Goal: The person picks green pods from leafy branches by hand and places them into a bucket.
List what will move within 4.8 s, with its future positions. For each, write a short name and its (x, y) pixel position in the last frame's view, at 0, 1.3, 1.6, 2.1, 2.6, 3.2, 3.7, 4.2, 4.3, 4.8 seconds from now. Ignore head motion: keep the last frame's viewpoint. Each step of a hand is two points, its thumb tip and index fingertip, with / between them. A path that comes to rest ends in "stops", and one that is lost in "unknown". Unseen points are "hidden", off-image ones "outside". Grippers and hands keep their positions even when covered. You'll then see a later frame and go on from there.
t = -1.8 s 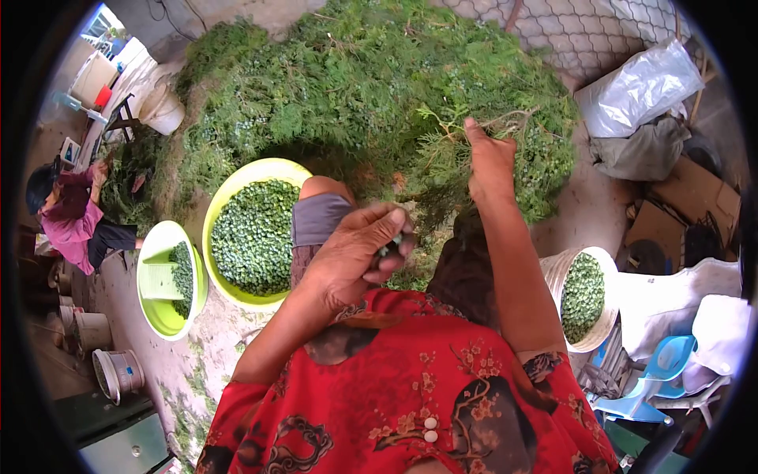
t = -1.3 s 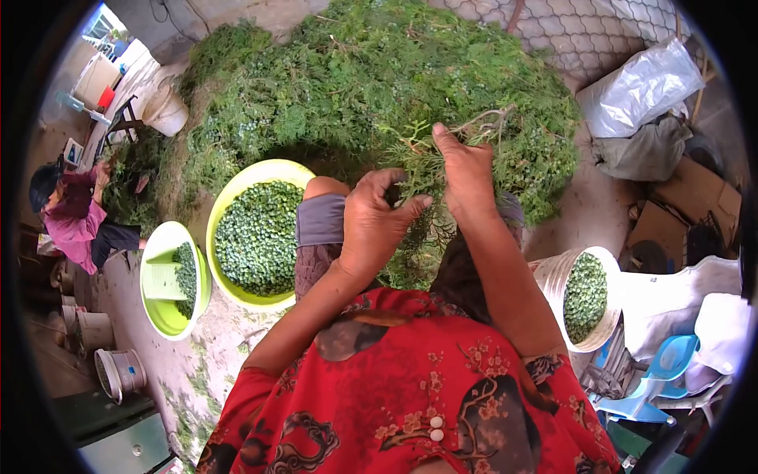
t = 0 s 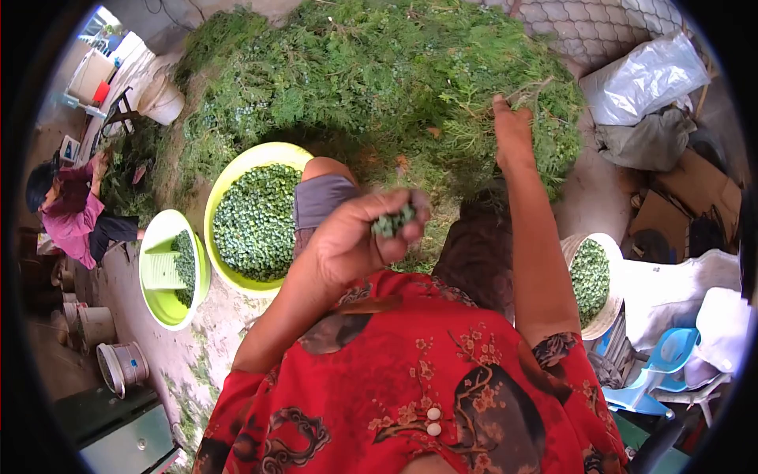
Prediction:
leafy cypress branch: (488, 128) (431, 148) (436, 154) (457, 136) (434, 147) (426, 133) (450, 150) (464, 153) (461, 151) (453, 145)
handful of green pods: (393, 220) hidden (391, 207) (361, 238) hidden hidden hidden hidden hidden hidden
left hand: (400, 187)/(420, 204) (399, 185)/(393, 182) (404, 178)/(403, 186) (380, 211)/(385, 204) (396, 173)/(395, 177) (420, 188)/(409, 186) (437, 222)/(435, 238) (380, 175)/(382, 167) (390, 185)/(387, 172) (427, 179)/(406, 163)
right hand: (497, 98)/(512, 109) (445, 104)/(439, 104) (450, 105)/(450, 107) (496, 94)/(489, 96) (466, 109)/(462, 107) (421, 147)/(438, 115) (489, 132)/(478, 138) (500, 107)/(479, 112) (498, 104)/(480, 109) (483, 102)/(473, 104)

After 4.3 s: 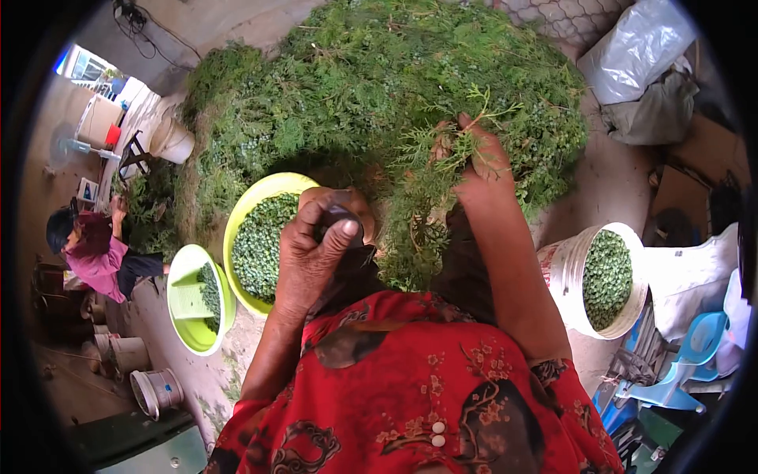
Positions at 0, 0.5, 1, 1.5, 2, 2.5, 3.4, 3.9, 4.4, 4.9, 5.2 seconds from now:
leafy cypress branch: (432, 164) (423, 160) (433, 162) (433, 167) (484, 163) (458, 169) (273, 199) (261, 226) (265, 218) (263, 204) (268, 202)
handful of green pods: hidden hidden (389, 250) (386, 255) (273, 230) (253, 247) (242, 247) (240, 258) (238, 269) (239, 252) (241, 251)
left hand: (349, 215)/(350, 201) (397, 200)/(376, 186) (404, 224)/(403, 240) (399, 228)/(396, 248) (259, 222)/(275, 208) (245, 242)/(251, 232) (237, 234)/(246, 229) (239, 245)/(250, 240) (236, 243)/(244, 244) (219, 243)/(239, 225) (227, 250)/(242, 229)
right hand: (463, 107)/(444, 116) (445, 108)/(436, 113) (464, 113)/(454, 111) (458, 130)/(452, 126) (506, 132)/(495, 126) (480, 135)/(472, 134) (245, 219)/(246, 213) (247, 242)/(231, 235) (246, 229)/(238, 222) (236, 205)/(239, 203) (241, 202)/(245, 200)

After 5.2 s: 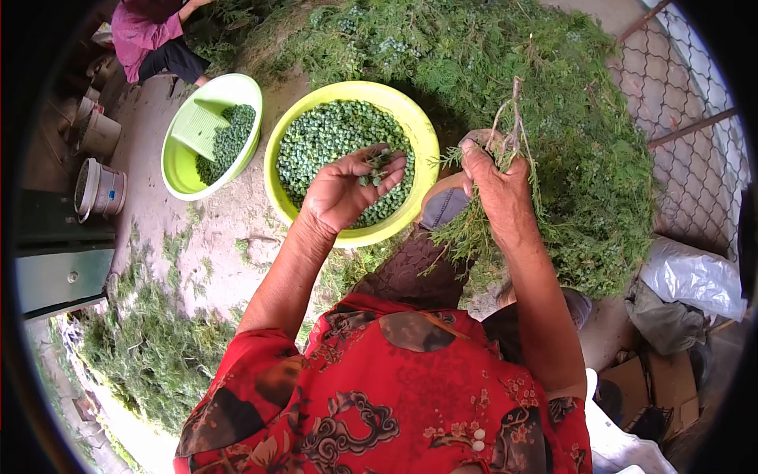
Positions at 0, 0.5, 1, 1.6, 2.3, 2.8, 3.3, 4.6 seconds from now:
leafy cypress branch: (497, 184) (507, 196) (556, 226) (599, 281) (604, 284) (616, 291) (604, 280) (608, 245)
handful of green pods: hidden hidden hidden hidden (545, 315) hidden hidden (537, 292)
left hand: (364, 154)/(392, 145) (350, 154)/(344, 148) (308, 215)/(313, 214) (514, 261)/(526, 244) (569, 310)/(567, 301) (569, 291)/(571, 259) (576, 296)/(555, 294) (578, 263)/(575, 275)
right hand: (466, 146)/(462, 143) (477, 150)/(475, 148) (541, 188)/(536, 185) (629, 230)/(613, 230) (664, 263)/(656, 263) (670, 263)/(665, 269) (656, 259)/(648, 264) (613, 234)/(580, 225)

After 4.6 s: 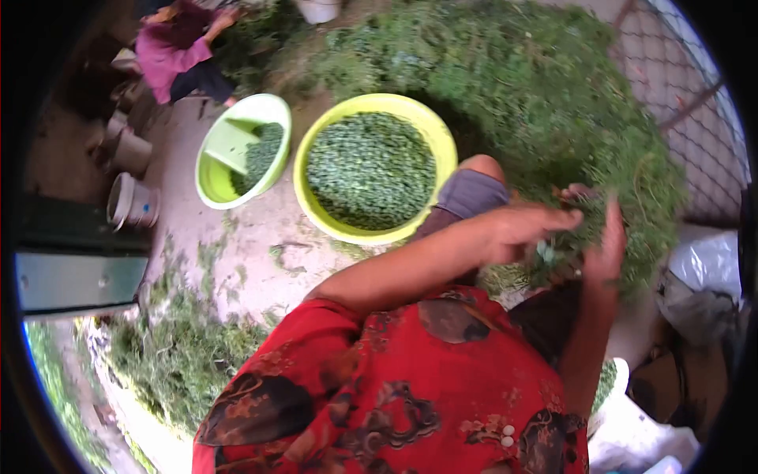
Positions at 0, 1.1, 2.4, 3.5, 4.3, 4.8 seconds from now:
leafy cypress branch: (610, 201) (621, 225) (610, 230) (603, 225) (626, 213) (618, 220)
left hand: (578, 214)/(580, 231) (546, 244)/(546, 242) (544, 227)/(544, 226) (554, 255)/(563, 235) (550, 260)/(535, 277) (592, 279)/(584, 268)
right hand: (613, 190)/(580, 186) (648, 208)/(634, 208) (648, 202)/(630, 203) (632, 193)/(622, 199) (647, 209)/(635, 211) (634, 197)/(619, 200)

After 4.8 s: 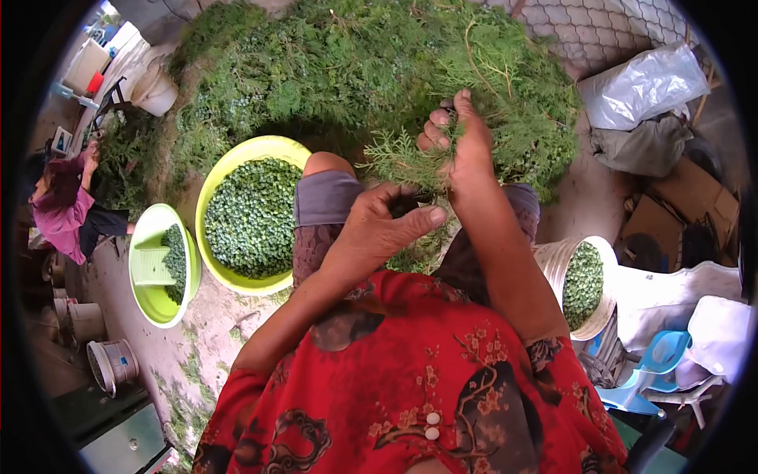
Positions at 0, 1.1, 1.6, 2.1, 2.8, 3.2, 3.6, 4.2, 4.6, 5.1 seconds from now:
leafy cypress branch: (462, 124) (470, 129) (358, 169) (396, 141) (435, 162) (420, 158) (417, 159) (434, 162) (440, 162) (410, 151)
handful of green pods: hidden (399, 214) hidden hidden (356, 196) (352, 203) (348, 210) (327, 189) (263, 189) hidden
left hand: (443, 208)/(436, 201) (384, 186)/(418, 190) (354, 189)/(363, 178) (361, 183)/(369, 170) (345, 181)/(362, 175) (355, 188)/(358, 181) (350, 188)/(354, 181) (296, 173)/(328, 159) (252, 182)/(264, 168) (400, 187)/(374, 140)
right hand: (464, 91)/(450, 104) (488, 99)/(476, 104) (380, 195)/(372, 172) (384, 184)/(385, 159) (401, 161)/(400, 175) (386, 164)/(384, 186) (391, 170)/(382, 183) (409, 158)/(388, 170) (410, 161)/(399, 183) (386, 195)/(382, 177)

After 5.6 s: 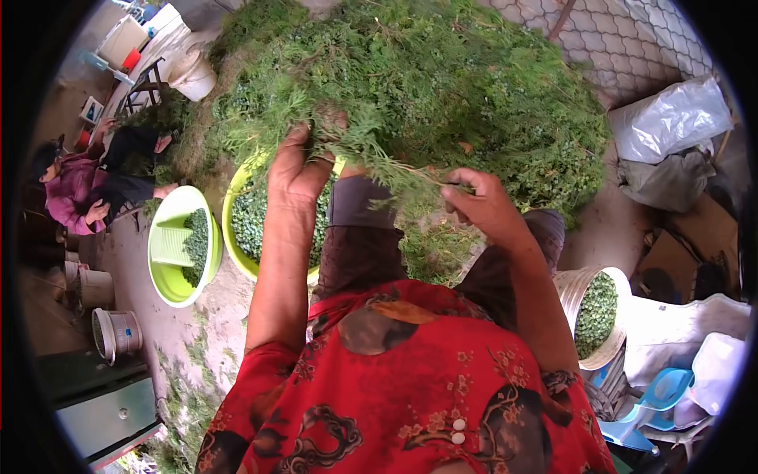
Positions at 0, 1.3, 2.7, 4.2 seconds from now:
leafy cypress branch: hidden hidden (548, 132) (504, 114)
left hand: (303, 117)/(314, 107) (232, 197)/(228, 201) (535, 121)/(533, 117) (475, 88)/(477, 86)
right hand: (447, 190)/(446, 186) (493, 167)/(488, 169) (523, 173)/(521, 172) (506, 119)/(504, 130)

